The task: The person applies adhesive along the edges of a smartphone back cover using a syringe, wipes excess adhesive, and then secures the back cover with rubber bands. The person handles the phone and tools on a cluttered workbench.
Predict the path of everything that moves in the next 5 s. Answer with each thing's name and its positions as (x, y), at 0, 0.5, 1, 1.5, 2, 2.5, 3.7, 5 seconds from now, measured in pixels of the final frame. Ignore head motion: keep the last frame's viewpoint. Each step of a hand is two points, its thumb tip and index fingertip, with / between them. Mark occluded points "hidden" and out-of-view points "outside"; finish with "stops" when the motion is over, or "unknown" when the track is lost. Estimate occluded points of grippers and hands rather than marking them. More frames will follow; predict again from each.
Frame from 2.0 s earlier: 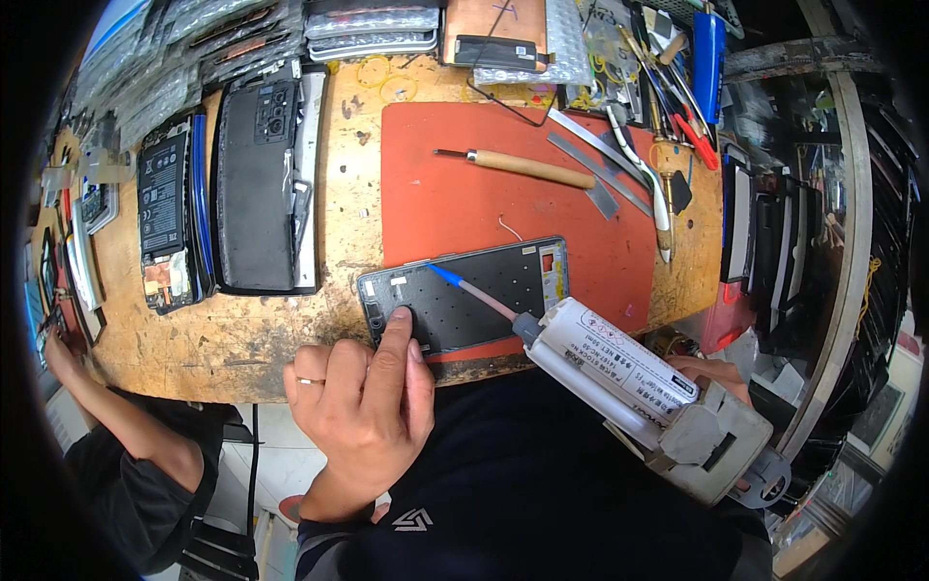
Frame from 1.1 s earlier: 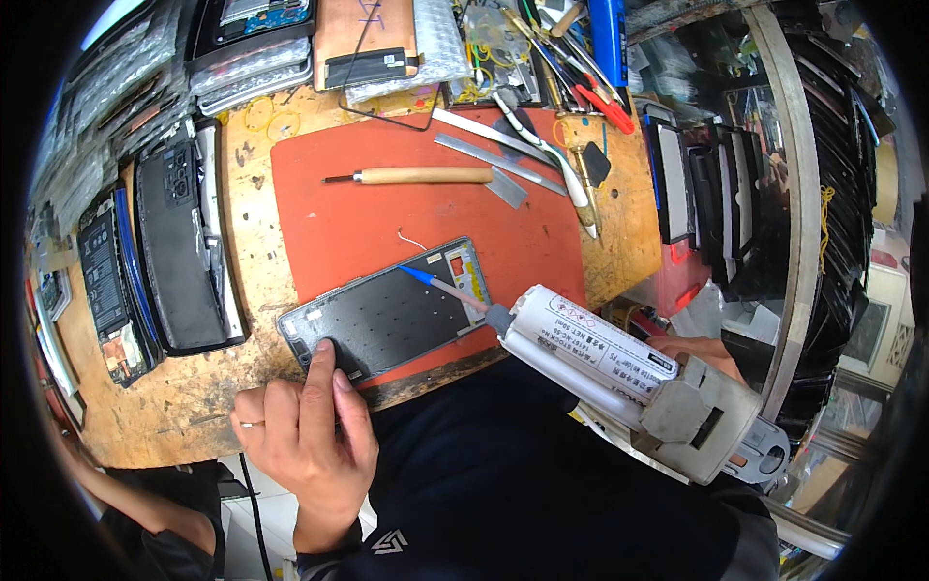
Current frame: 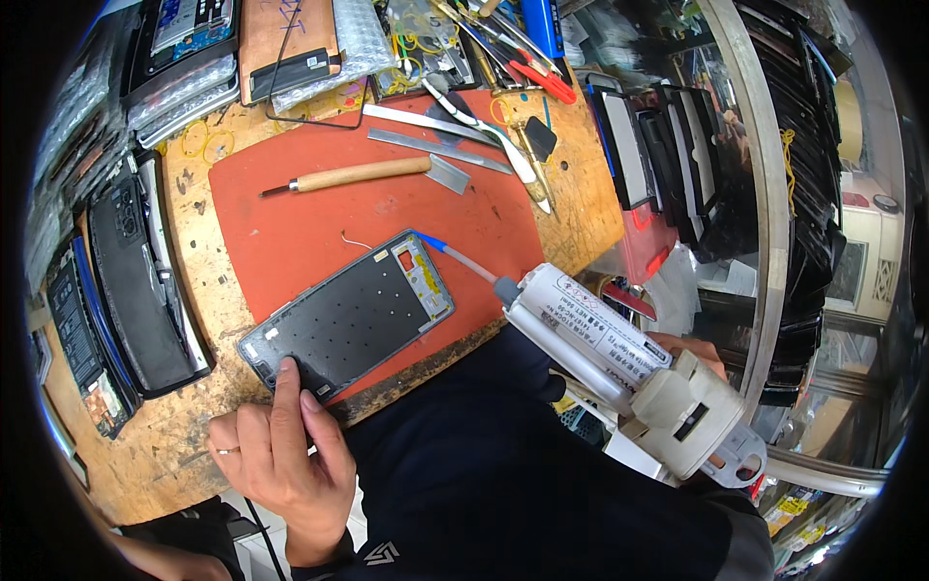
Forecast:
adhesive dispenser gun with white cartridge and blue tip: (607, 353) (553, 404) (549, 413) (564, 432) (569, 445) (595, 450) (547, 461) (549, 465)
left hand: (296, 401)/(281, 362) (297, 398)/(279, 356) (297, 392)/(281, 354) (293, 382)/(284, 353) (290, 381)/(283, 354) (286, 378)/(280, 352) (457, 362)/(465, 331) (454, 367)/(464, 335)
right hand: (624, 414)/(630, 372) (566, 467)/(579, 423) (556, 484)/(567, 438) (571, 500)/(581, 454) (576, 507)/(584, 464) (583, 507)/(599, 471) (559, 482)/(567, 449) (565, 492)/(572, 461)

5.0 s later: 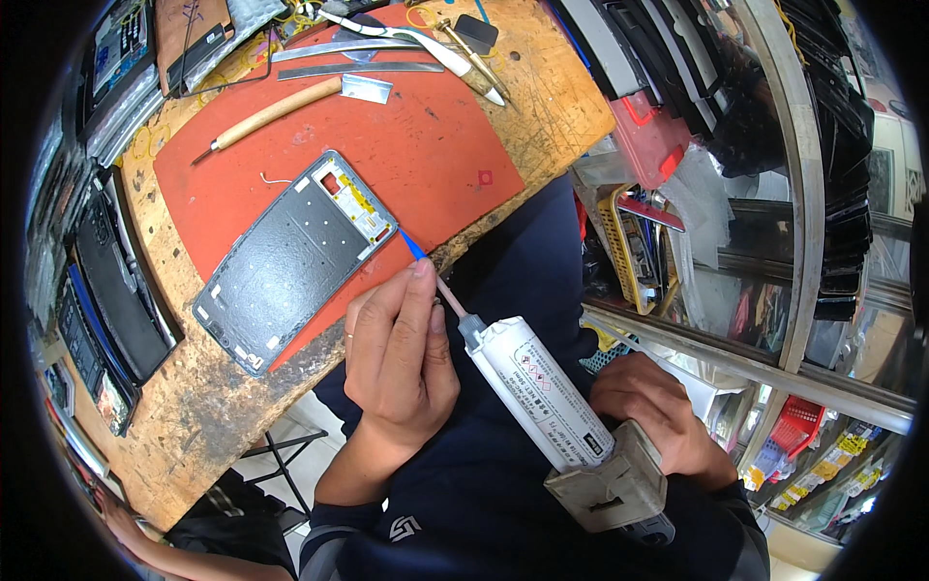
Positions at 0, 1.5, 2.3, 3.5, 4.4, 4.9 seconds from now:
small white tissue wad: hidden hidden (400, 361) (402, 350) (394, 392) hidden
left hand: (430, 304)/(425, 262) (470, 355)/(461, 364) (406, 323)/(403, 318) (407, 329)/(405, 319) (427, 416)/(397, 381) (343, 399)/(356, 396)
right hand: (591, 445)/(593, 406) (682, 259)/(676, 258) (445, 229)/(391, 200) (454, 246)/(422, 198) (464, 381)/(416, 363) (460, 270)/(411, 221)

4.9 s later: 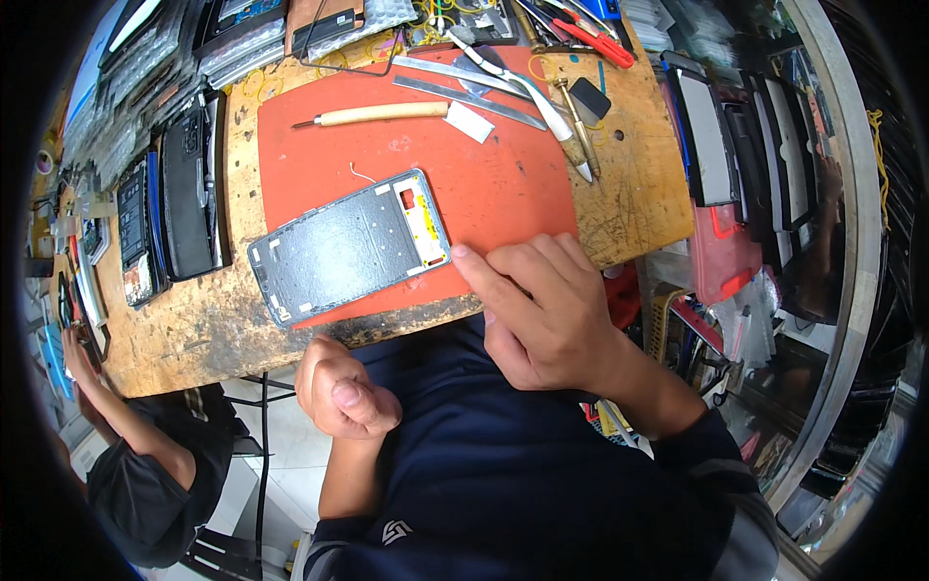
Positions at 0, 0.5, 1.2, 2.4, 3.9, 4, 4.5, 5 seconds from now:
small white tissue wad: hidden hidden (367, 416) (230, 374) (236, 374) (236, 374) (239, 369) (244, 367)
left hand: (345, 377)/(358, 379) (359, 370)/(363, 374) (360, 438)/(352, 419) (180, 370)/(216, 381) (190, 374)/(224, 381) (190, 373)/(225, 382) (199, 368)/(232, 373) (216, 367)/(239, 365)
right hand: (496, 315)/(469, 256) (482, 318)/(467, 261) (476, 436)/(414, 422) (452, 314)/(451, 176) (468, 274)/(453, 164) (462, 283)/(443, 172) (493, 279)/(493, 172) (358, 333)/(298, 230)

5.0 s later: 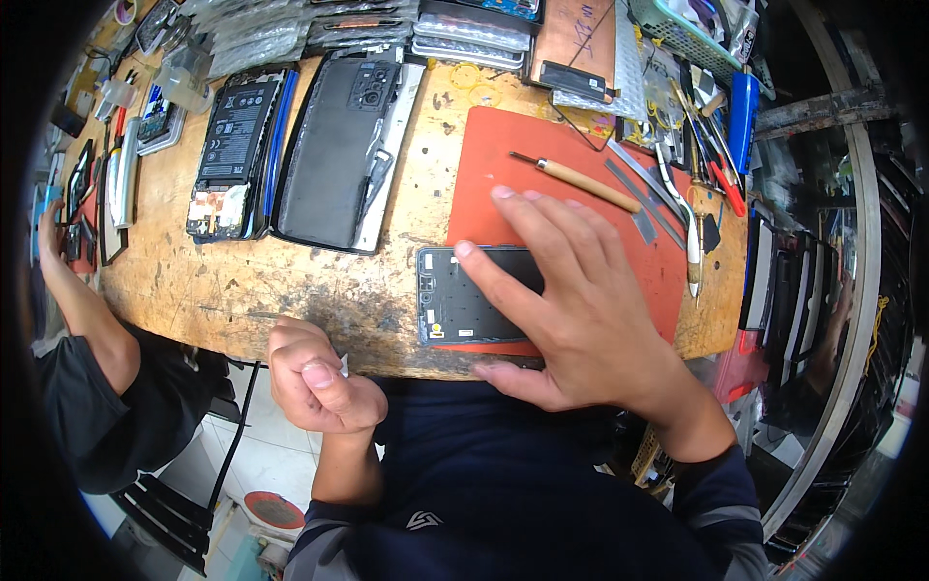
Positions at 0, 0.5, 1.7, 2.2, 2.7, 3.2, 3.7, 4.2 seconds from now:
small white tissue wad: (344, 365) (344, 365) (388, 403) (359, 360) (356, 358) (340, 354) (295, 346) (253, 337)
left hand: (313, 357)/(329, 358) (320, 359)/(334, 361) (418, 378)/(400, 365) (411, 351)/(393, 303) (378, 342)/(385, 295) (357, 334)/(357, 303) (276, 332)/(294, 339) (249, 315)/(260, 312)
right hand: (491, 365)/(482, 254) (465, 337)/(458, 221) (635, 366)/(652, 330) (636, 358)/(654, 326) (635, 358)/(646, 327) (635, 358)/(646, 327) (591, 398)/(606, 364) (484, 421)/(489, 372)

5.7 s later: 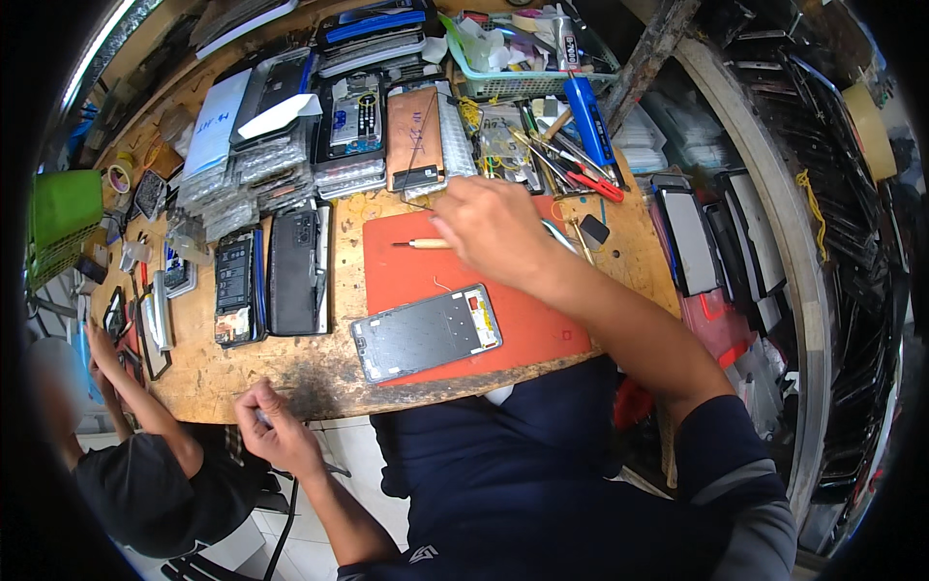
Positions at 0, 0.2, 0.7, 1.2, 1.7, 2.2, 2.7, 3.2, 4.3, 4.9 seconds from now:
thin black phone bezel frame: (440, 153) (451, 142) (449, 233) (436, 268) (423, 278) (426, 291) (420, 336) (412, 337) stops
small white tissue wad: hidden hidden (316, 327) (310, 354) (314, 361) (320, 370) (330, 413) hidden hidden hidden
left hand: (255, 386)/(265, 392) (269, 369)/(278, 370) (261, 284)/(337, 270) (329, 305)/(343, 303) (331, 319)/(344, 317) (335, 325)/(348, 323) (336, 382)/(333, 380) (373, 389)/(362, 376) (370, 383)/(365, 370) (382, 388)/(355, 323)
right hand: (446, 219)/(453, 216) (447, 209)/(449, 203) (576, 196)/(568, 207) (551, 248)/(562, 168) (522, 309)/(499, 211) (516, 314)/(490, 216) (501, 341)/(457, 276) (509, 343)/(465, 276) (508, 348)/(463, 283) (506, 350)/(460, 284)

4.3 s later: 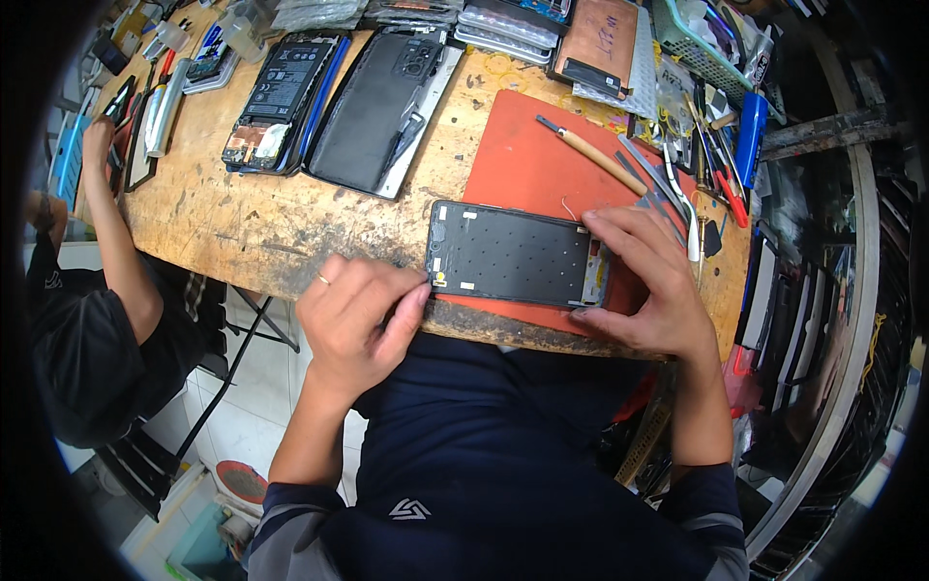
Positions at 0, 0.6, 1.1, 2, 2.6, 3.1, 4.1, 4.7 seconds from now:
thin black phone bezel frame: (512, 254) (515, 256) (517, 256) (517, 260) (518, 262) (494, 265) (508, 266) (530, 263)
small white tissue wad: hidden hidden hidden hidden (393, 253) (387, 262) (436, 264) (469, 266)
left hand: (412, 284)/(417, 268) (425, 297)/(433, 203) (427, 297)/(434, 216) (416, 288)/(431, 242) (468, 316)/(462, 208) (456, 318)/(447, 217) (491, 298)/(498, 231) (522, 310)/(531, 234)
right hand: (586, 311)/(589, 220) (584, 313)/(587, 220) (581, 315)/(586, 222) (581, 319)/(583, 224) (574, 324)/(584, 219) (530, 287)/(522, 231) (554, 308)/(558, 238) (598, 312)/(601, 248)

